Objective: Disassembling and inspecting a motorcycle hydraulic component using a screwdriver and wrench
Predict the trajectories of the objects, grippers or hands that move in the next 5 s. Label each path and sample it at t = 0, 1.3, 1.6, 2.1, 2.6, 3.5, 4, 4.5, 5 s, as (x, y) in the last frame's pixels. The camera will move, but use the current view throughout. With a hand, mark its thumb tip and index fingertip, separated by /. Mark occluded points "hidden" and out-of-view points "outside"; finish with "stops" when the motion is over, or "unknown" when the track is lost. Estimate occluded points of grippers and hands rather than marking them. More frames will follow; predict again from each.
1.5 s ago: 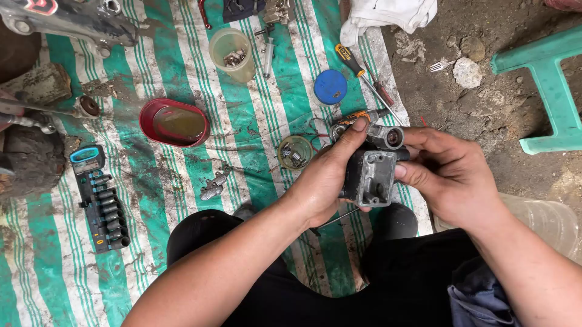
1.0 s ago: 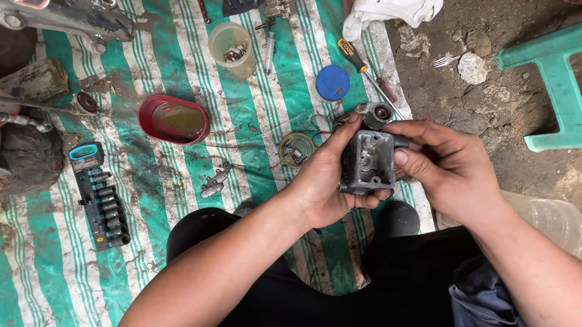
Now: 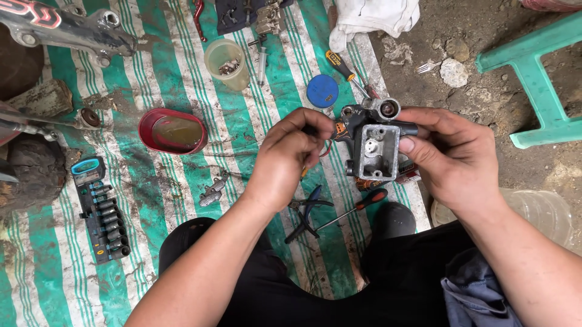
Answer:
black brake master cylinder body: (377, 145) (398, 131) (366, 112) (308, 137) (330, 151) (315, 157) (339, 145) (336, 161) (334, 160)
left hand: (308, 147)/(331, 130) (320, 134)/(335, 119) (362, 148)/(330, 105) (271, 102)/(316, 107) (302, 119)/(341, 124) (293, 115)/(342, 119) (310, 108)/(340, 95) (293, 115)/(337, 131) (290, 113)/(338, 131)
right hand: (400, 148)/(399, 117) (407, 119)/(384, 120) (396, 118)/(383, 112) (390, 140)/(383, 125) (368, 164)/(356, 138) (413, 169)/(393, 150) (371, 168)/(358, 145) (361, 186)/(354, 167) (359, 188)/(350, 166)

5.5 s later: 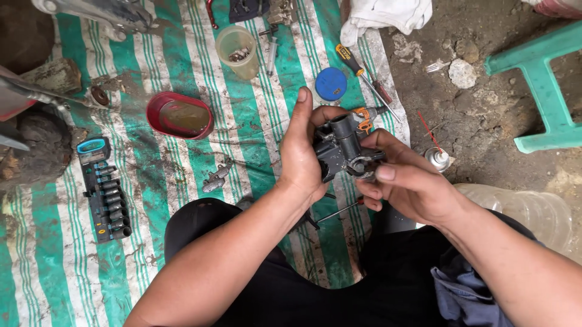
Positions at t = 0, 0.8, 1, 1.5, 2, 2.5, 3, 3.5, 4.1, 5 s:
black brake master cylinder body: (343, 148) (360, 144) (358, 143) (361, 139) (371, 145) (375, 147) (372, 153) (369, 153) (364, 157) (367, 161)
left hand: (298, 95)/(345, 120) (361, 180)/(366, 108) (362, 178)/(364, 109) (369, 171)/(361, 104) (367, 170)/(363, 119) (373, 176)/(363, 108) (363, 180)/(371, 110) (359, 179)/(370, 113) (354, 182)/(374, 119) (351, 188)/(376, 112)
right hand: (383, 172)/(363, 151) (401, 170)/(384, 155) (400, 171)/(381, 154) (405, 167)/(389, 141) (422, 157)/(393, 152) (427, 161)/(390, 151) (417, 183)/(389, 154) (413, 185)/(386, 156) (404, 199)/(386, 160) (410, 198)/(389, 162)

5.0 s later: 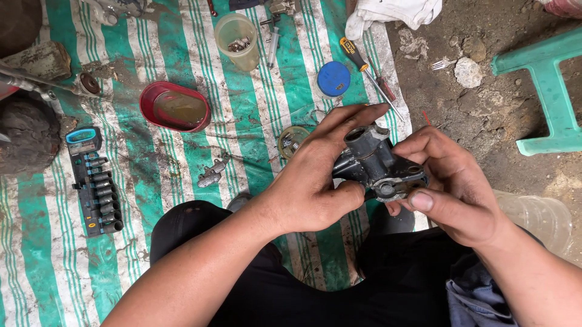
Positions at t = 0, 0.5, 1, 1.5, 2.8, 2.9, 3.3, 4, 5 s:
black brake master cylinder body: (373, 161) (370, 157) (373, 158) (367, 155) (345, 134) (346, 135) (350, 134) (353, 136) (343, 139)
small black rubber boot: hidden hidden hidden hidden (410, 144) (403, 144) (389, 150) (386, 151) (412, 156)
left hand: (355, 190)/(384, 109) (354, 184)/(384, 114) (359, 185)/(381, 109) (372, 192)/(375, 107) (340, 113)/(339, 105) (347, 116)/(343, 107) (360, 122)/(344, 107) (366, 130)/(345, 105) (320, 113)/(345, 99)
right hand: (417, 201)/(394, 162) (417, 195)/(394, 163) (421, 192)/(394, 155) (401, 192)/(389, 155) (418, 159)/(397, 143) (402, 162)/(400, 136) (399, 166)/(400, 149) (396, 167)/(399, 152) (423, 171)/(424, 149)

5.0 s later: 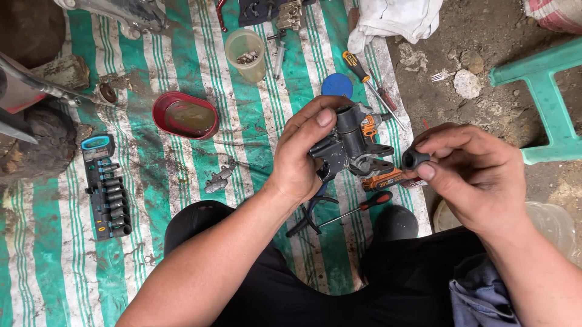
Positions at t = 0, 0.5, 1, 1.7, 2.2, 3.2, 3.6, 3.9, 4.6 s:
black brake master cylinder body: (348, 143) (356, 153) (365, 168) (365, 164) (358, 140) (366, 140) (364, 132) (360, 131) (358, 132)
small black rubber boot: (414, 160) (409, 175) hidden hidden (407, 156) (387, 153) (387, 147) (381, 145) (376, 147)
left hand: (328, 118)/(350, 106) (344, 127)/(363, 117) (356, 136)/(376, 139) (351, 128)/(373, 132) (336, 103)/(351, 115) (362, 123)/(352, 110) (357, 116)/(346, 104) (354, 114)/(346, 103) (350, 112)/(348, 108)
right hand: (424, 174)/(425, 153) (411, 189)/(384, 151) (384, 200)/(367, 196) (402, 202)/(362, 198) (409, 171)/(411, 153) (395, 165)/(396, 153) (394, 160)/(392, 142) (392, 155)/(390, 143) (390, 152)/(385, 141)

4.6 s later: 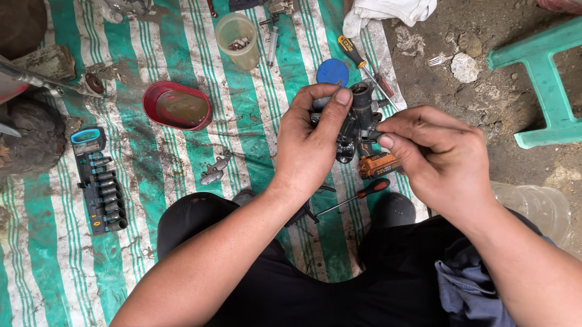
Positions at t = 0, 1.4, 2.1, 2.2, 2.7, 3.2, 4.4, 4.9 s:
black brake master cylinder body: (353, 121) (352, 117) (360, 125) (359, 123) (359, 132) (359, 131) (352, 121) (357, 124)
left hand: (344, 100)/(342, 96) (343, 119)/(341, 90) (351, 152)/(357, 72) (350, 150)/(356, 75) (355, 158)/(367, 100) (355, 154)/(361, 106) (359, 150)/(356, 102) (361, 159)/(359, 104)
right hand: (386, 140)/(381, 129) (404, 142)/(399, 102) (390, 146)/(386, 134) (389, 148)/(385, 136) (390, 169)/(384, 143) (386, 160)/(399, 141) (376, 185)/(380, 146) (382, 173)/(384, 149)

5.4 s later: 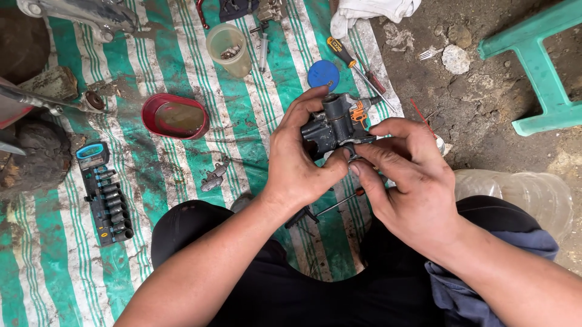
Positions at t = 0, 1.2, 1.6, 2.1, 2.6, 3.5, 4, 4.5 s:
black brake master cylinder body: (335, 125) (340, 127) (340, 129) (335, 127) (336, 130) (340, 132) (345, 136) (342, 140)
left hand: (343, 157)/(328, 109) (349, 155)/(331, 117) (346, 159)/(331, 119) (340, 156)/(326, 118) (342, 153)/(331, 122) (345, 153)/(330, 122) (345, 162)/(334, 129) (348, 164)/(340, 118)
right hand: (360, 166)/(358, 149) (374, 153)/(374, 148) (374, 151)/(376, 148) (366, 162)/(366, 153) (370, 159)/(370, 149) (374, 154)/(379, 155) (379, 158)/(398, 142) (368, 165)/(370, 158)

